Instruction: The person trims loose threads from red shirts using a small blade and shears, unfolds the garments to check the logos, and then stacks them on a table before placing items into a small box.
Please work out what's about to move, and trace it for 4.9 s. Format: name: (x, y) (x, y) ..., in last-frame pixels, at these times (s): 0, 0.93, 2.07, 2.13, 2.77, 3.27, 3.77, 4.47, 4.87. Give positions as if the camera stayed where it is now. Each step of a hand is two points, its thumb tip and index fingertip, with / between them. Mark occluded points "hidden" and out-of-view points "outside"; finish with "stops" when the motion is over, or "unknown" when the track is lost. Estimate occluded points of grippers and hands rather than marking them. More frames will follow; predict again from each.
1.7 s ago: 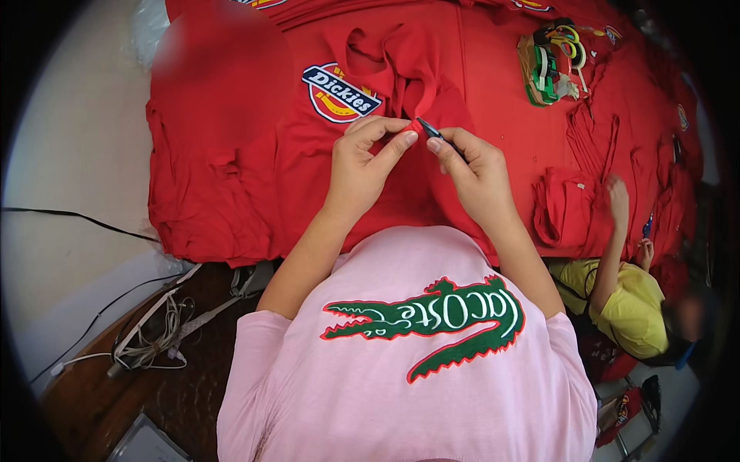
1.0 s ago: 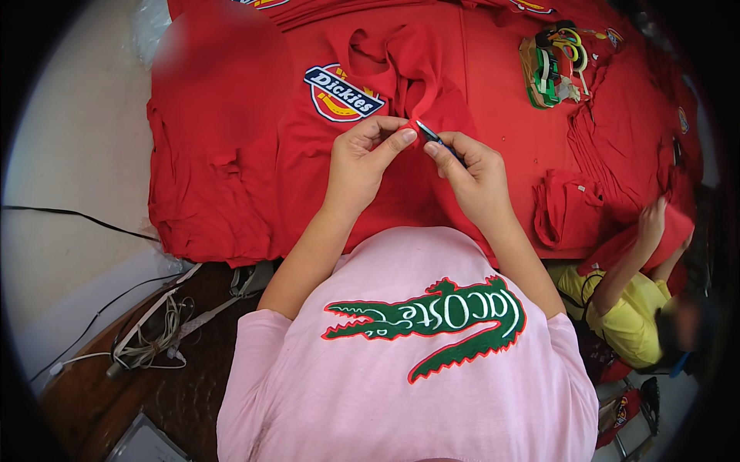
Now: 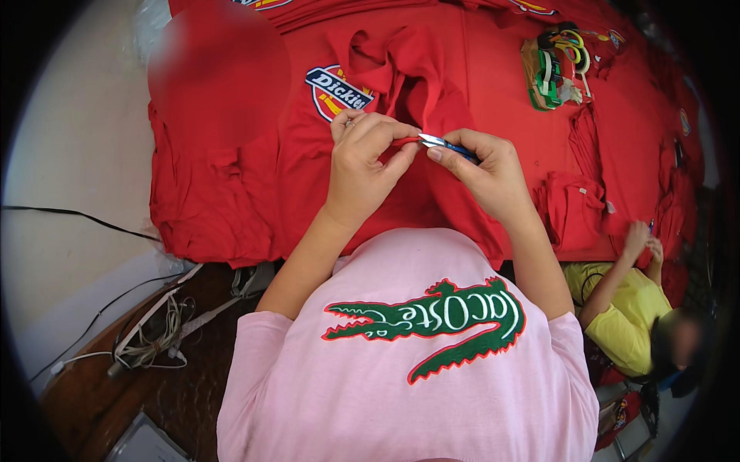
red Dickies tank top: (393, 162) hidden (408, 145) (405, 150) (448, 165) (451, 169) (427, 159) (416, 160) (419, 163)
blue thread snips: (449, 147) (451, 148) (507, 186) (478, 189) (498, 241) (464, 246) (497, 275) (513, 194) (440, 147)
right hand: (435, 153)/(436, 150) (436, 151)/(440, 151) (502, 187)/(495, 185) (471, 188)/(464, 187) (485, 243)/(486, 244) (450, 260)/(452, 243) (478, 283)/(474, 273) (505, 191)/(508, 172) (450, 156)/(446, 129)

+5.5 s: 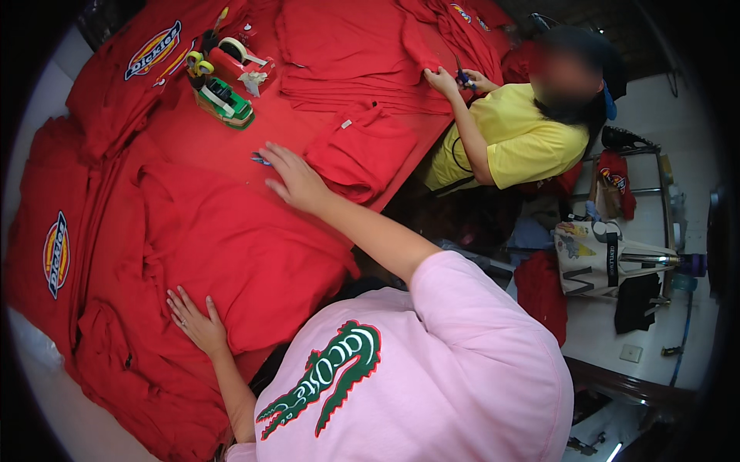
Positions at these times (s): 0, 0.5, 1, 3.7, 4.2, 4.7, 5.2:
red Dickies tank top: (237, 254) (229, 257) (228, 277) outside (241, 294) (268, 324) (259, 312)
left hand: (206, 295)/(178, 285) (326, 297)/(309, 281) (234, 297)/(232, 298) unknown
right hand: (276, 186)/(270, 153) (322, 248)/(318, 246) (329, 209)/(326, 201) unknown

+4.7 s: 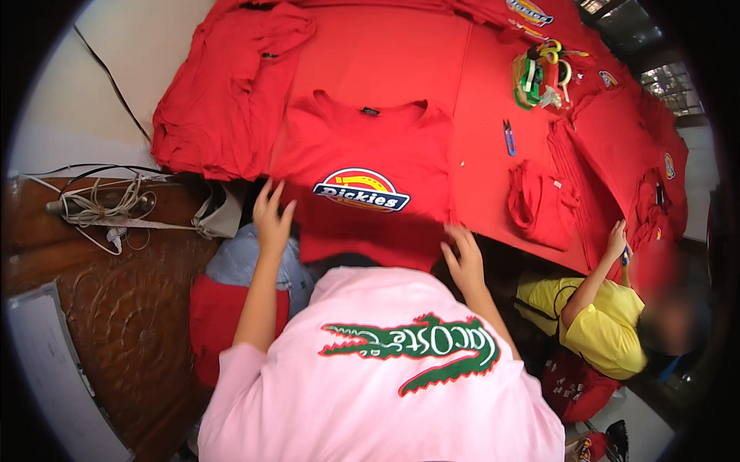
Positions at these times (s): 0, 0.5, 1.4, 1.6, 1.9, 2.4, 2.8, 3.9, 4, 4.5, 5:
red Dickies tank top: (364, 185) (368, 173) (394, 106) (391, 103) (387, 121) (388, 111) (392, 120) (387, 113) (390, 119) (396, 118) (398, 116)
left hand: (293, 203)/(282, 183) (301, 133)/(287, 124) (313, 10)/(325, 9) (314, 11)/(320, 12) (329, 36)/(326, 36) (333, 41)/(322, 36) (404, 87)/(406, 74) (368, 127)/(370, 99) (370, 143)/(372, 112) (347, 69)/(345, 62) (388, 53)/(380, 33)
right hand: (446, 245)/(448, 228) (438, 132)/(444, 134) (529, 64)/(509, 58) (519, 58)/(501, 54) (489, 69)/(479, 70) (477, 72)/(475, 76) (477, 73)/(476, 77) (424, 102)/(435, 84) (384, 149)/(386, 120) (474, 87)/(491, 77) (472, 72)/(501, 71)

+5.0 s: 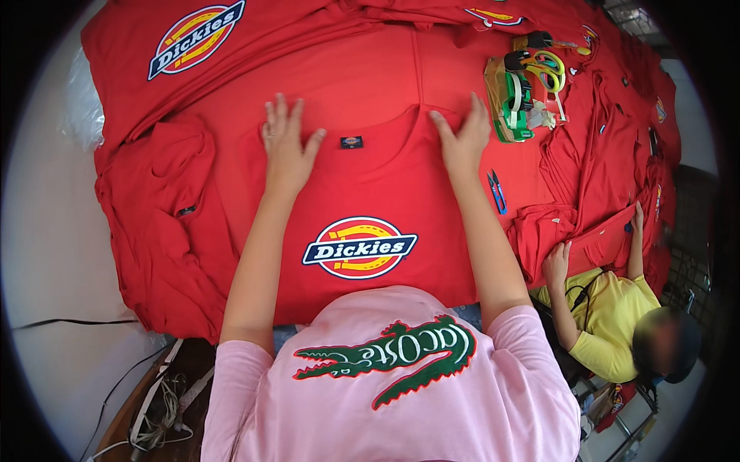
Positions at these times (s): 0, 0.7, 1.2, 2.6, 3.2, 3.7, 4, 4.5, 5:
red Dickies tank top: (364, 219) (356, 237) (356, 345) (339, 300) (350, 261) (342, 297) (348, 313) (350, 322) (345, 323)
blue thread snips: (497, 192) (497, 192) (497, 192) (497, 192) (500, 183) (392, 278) (385, 293) (415, 291) (392, 308)
left hand: (319, 128)/(298, 101) (246, 172)/(272, 163) (153, 309)/(179, 240) (296, 271)/(296, 228) (353, 242)/(357, 233) (355, 268)/(351, 271) (356, 299)/(351, 295) (359, 312)/(360, 298) (351, 302)/(347, 297)
right hand: (437, 112)/(475, 96) (435, 146)/(421, 134) (490, 281)/(487, 215) (383, 282)/(362, 270) (500, 197)/(510, 189) (379, 276)/(380, 267) (376, 289)/(374, 284) (385, 297)/(387, 289) (381, 323)/(384, 307)

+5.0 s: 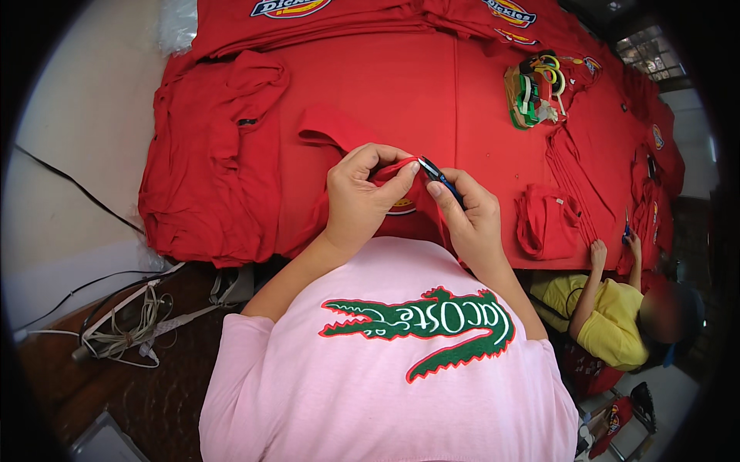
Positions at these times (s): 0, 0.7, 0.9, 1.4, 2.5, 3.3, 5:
blue thread snips: (439, 180) (441, 182) (441, 182) (447, 174) (470, 160) (459, 179) (445, 182)
right hand: (432, 186)/(432, 181) (434, 187)/(431, 190) (433, 186)/(430, 189) (443, 182)/(439, 185) (457, 162)/(454, 159) (442, 180)/(450, 170) (432, 186)/(437, 175)

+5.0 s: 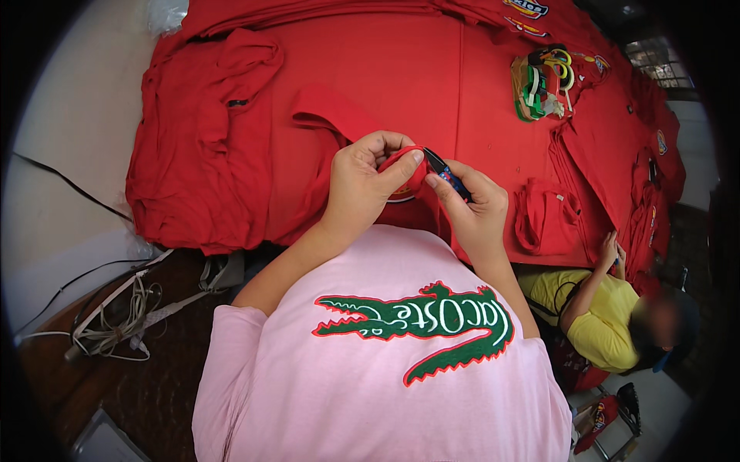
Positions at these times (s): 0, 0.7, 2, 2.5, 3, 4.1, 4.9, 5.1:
blue thread snips: (446, 174) (446, 173) (453, 142) (448, 179) (448, 180) (457, 183) (448, 171) (457, 179)
left hand: (415, 155)/(414, 150) (414, 160)/(413, 152) (413, 165)/(414, 158) (418, 163)/(419, 156) (419, 167)/(419, 159) stops
right hand: (433, 179)/(438, 167) (434, 180)/(436, 170) (446, 151)/(446, 155) (435, 180)/(435, 176) (434, 180)/(432, 178) (438, 185)/(436, 179) stops

